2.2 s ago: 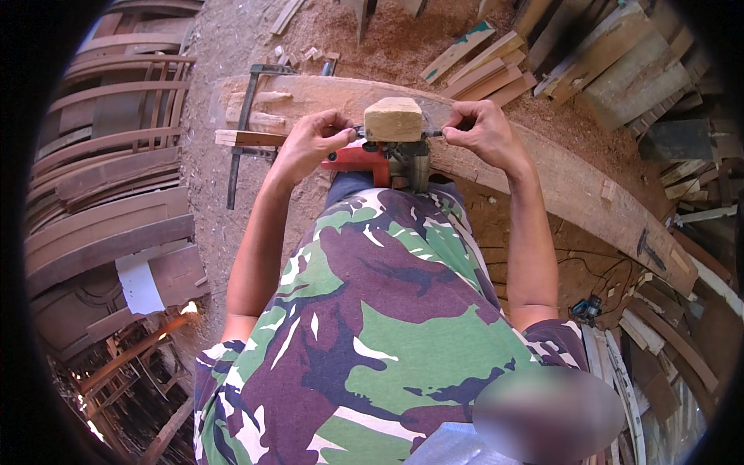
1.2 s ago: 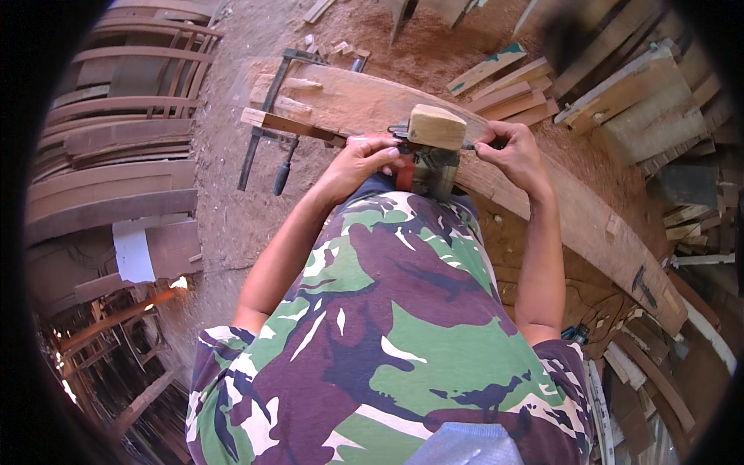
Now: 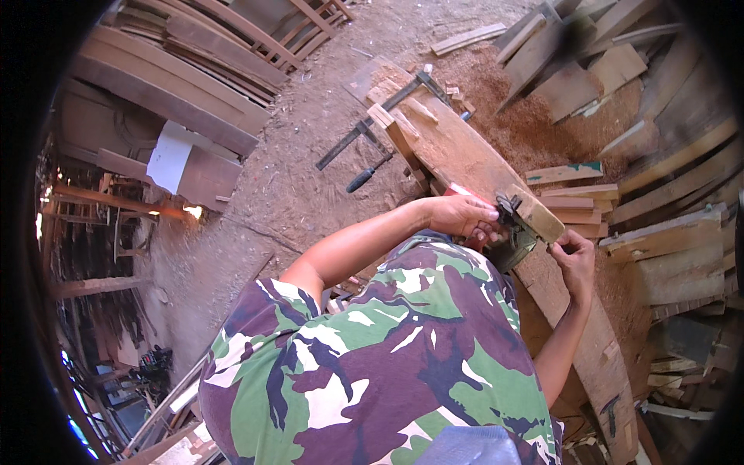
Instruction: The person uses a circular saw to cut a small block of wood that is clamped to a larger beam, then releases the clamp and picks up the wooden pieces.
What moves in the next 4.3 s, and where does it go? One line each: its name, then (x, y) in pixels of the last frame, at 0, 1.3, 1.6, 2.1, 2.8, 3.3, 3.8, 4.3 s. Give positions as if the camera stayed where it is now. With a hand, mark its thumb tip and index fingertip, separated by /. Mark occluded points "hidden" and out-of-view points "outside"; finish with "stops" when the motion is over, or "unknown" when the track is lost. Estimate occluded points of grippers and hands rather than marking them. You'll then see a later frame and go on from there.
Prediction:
red and grey circular saw with wooden guide block: (507, 232) (505, 239) (508, 236) (510, 228) (501, 225) (422, 191) (400, 183) (395, 184)
left hand: (495, 215)/(501, 228) (493, 227)/(498, 236) (497, 223)/(500, 232) (497, 215)/(492, 224) (460, 239)/(468, 210) (391, 227)/(403, 221) (364, 166)/(356, 147) (358, 167)/(353, 150)
right hand: (551, 243)/(553, 248) (547, 251)/(551, 256) (546, 249)/(549, 252) (545, 237)/(547, 240) (491, 269)/(508, 268) (422, 253)/(428, 237) (382, 205)/(394, 182) (385, 216)/(389, 187)

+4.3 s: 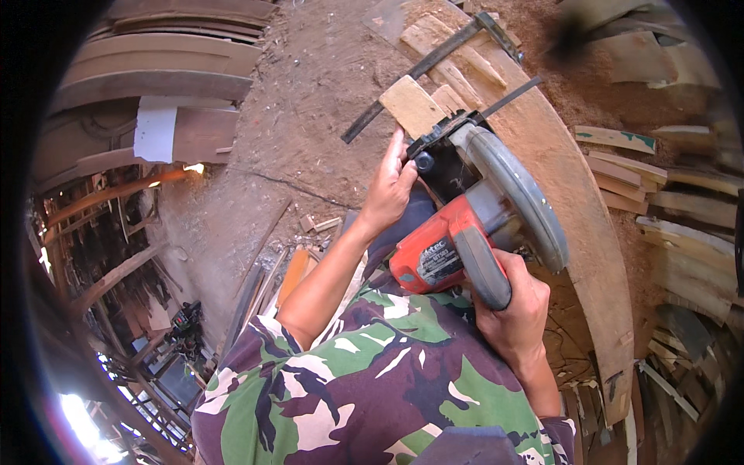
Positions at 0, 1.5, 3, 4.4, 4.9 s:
red and grey circular saw with wooden guide block: (479, 215) (462, 197) (453, 182) (448, 169) (444, 165)
left hand: (415, 164)/(401, 130) (387, 147)/(374, 118) (379, 133)/(364, 103) (375, 122)/(362, 96) (371, 119)/(359, 95)
right hand: (477, 284)/(487, 255) (457, 269)/(458, 253) (445, 245)/(448, 241) (428, 230)/(433, 227) (425, 223)/(428, 219)

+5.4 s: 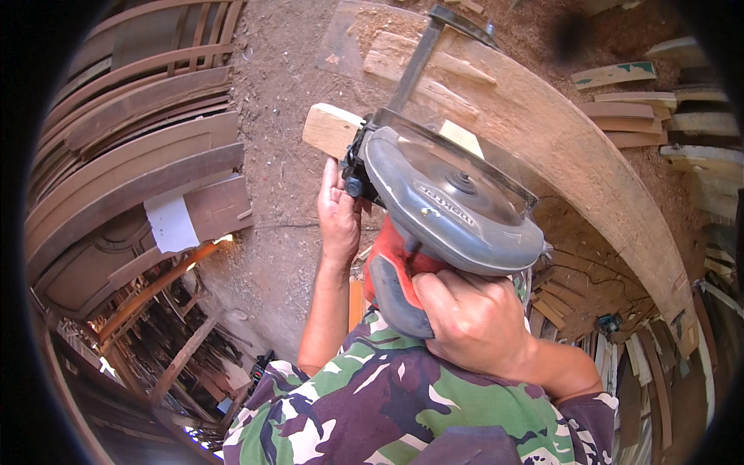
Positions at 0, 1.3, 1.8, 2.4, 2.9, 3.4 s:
red and grey circular saw with wooden guide block: (437, 209) (308, 205) (238, 212) (166, 125) (197, 46) (271, 34)
left hand: (352, 180)/(333, 152) (259, 176)/(265, 154) (207, 164)/(211, 138) (157, 91)/(164, 61) (191, 3)/outside outside
right hand: (429, 297)/(429, 292) (277, 301)/(268, 280) (211, 307)/(204, 295) (141, 194)/(134, 178) (146, 121)/(148, 88) (176, 75)/(198, 60)

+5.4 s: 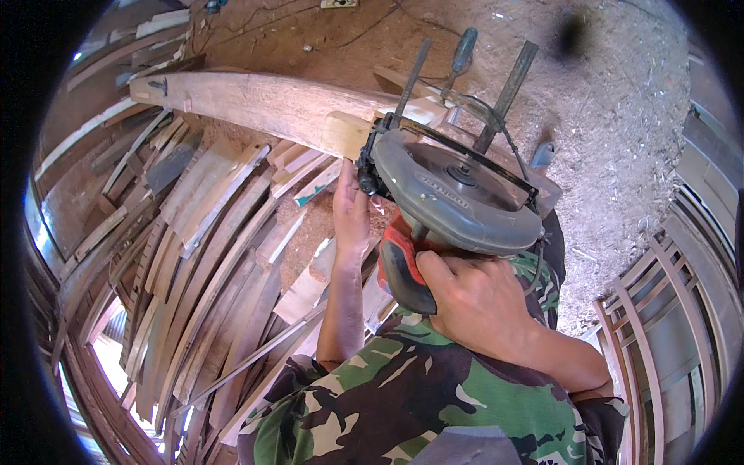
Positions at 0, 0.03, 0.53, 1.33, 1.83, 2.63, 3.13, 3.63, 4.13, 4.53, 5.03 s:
red and grey circular saw with wooden guide block: (442, 207) (441, 207) (435, 203) (423, 197) (414, 192) (400, 184) (390, 175) (362, 158) (303, 127) (318, 199) (554, 301)
left hand: (368, 182)/(353, 151) (367, 180)/(352, 150) (361, 175)/(346, 145) (351, 173)/(335, 144) (343, 166)/(328, 141) (336, 163)/(320, 138) (323, 155)/(315, 135) (302, 152)/(304, 137) (253, 144)/(249, 124) (255, 217)/(237, 190) (485, 293)/(436, 283)
right hand: (441, 300)/(435, 273) (441, 300)/(434, 272) (436, 296)/(430, 272) (413, 270)/(412, 262) (403, 265)/(404, 261) (384, 255)/(384, 248) (381, 258)/(371, 241) (344, 235)/(337, 215) (263, 191)/(261, 175) (348, 298)/(324, 270) (597, 348)/(588, 349)

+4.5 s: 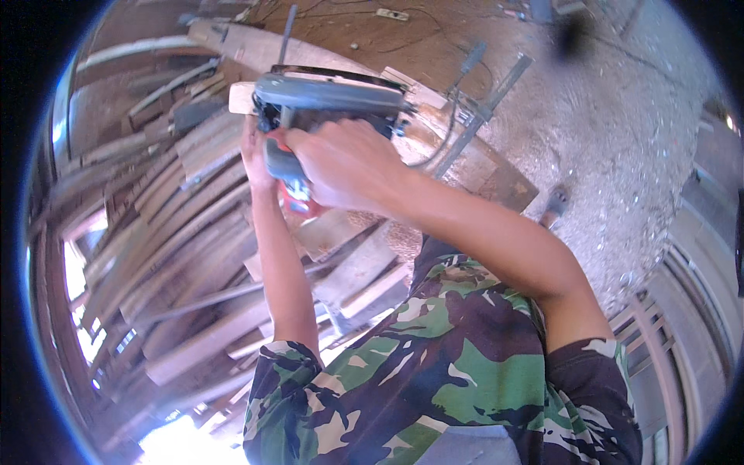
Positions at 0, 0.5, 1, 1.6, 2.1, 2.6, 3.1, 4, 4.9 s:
red and grey circular saw with wooden guide block: (320, 119) (517, 292) (631, 270) outside outside outside (255, 36) (248, 61) hidden
long metal bar clamp: (479, 120) (479, 120) (479, 120) (479, 120) (479, 120) (479, 120) (479, 120) (479, 120) (482, 139)
left hand: (264, 129)/(259, 108) (441, 241)/(396, 223) (490, 179)/(460, 158) (406, 80)/(391, 100) (403, 101)/(395, 111) (411, 106)/(395, 121) (439, 108)/(439, 140) (467, 72)/(477, 90) (464, 78)/(472, 81)
right hand: (314, 183)/(304, 151) (556, 309)/(544, 297) (643, 238)/(639, 207) outside outside outside (256, 33)/(250, 36) (256, 60)/(246, 61) (421, 100)/(417, 126)

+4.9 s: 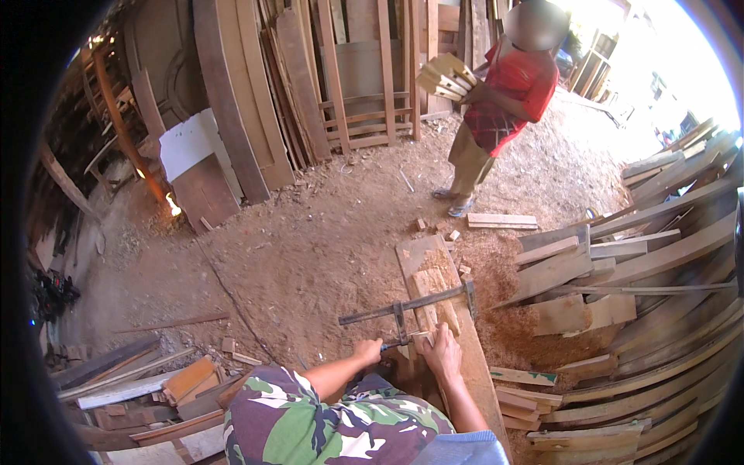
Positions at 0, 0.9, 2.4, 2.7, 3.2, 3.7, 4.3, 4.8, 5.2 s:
short wooden plank with white paint patches: (422, 346) hidden (422, 345) (424, 343) (424, 338) (425, 339) (434, 351) (486, 396) (538, 391)
left hand: (381, 357)/(377, 351) (388, 341)/(383, 336) (378, 356)/(375, 353) (383, 358)/(381, 345) (391, 360)/(388, 343) (391, 353)/(386, 350) (395, 352)/(390, 349) (392, 348)/(385, 342) (386, 338)/(379, 333)
right hand: (427, 341)/(442, 327) (424, 326)/(433, 309) (422, 341)/(434, 324) (426, 340)/(438, 323) (423, 340)/(436, 324) (424, 342)/(436, 327) (440, 359)/(454, 348) (538, 450)/(533, 440) (506, 450)/(502, 443)

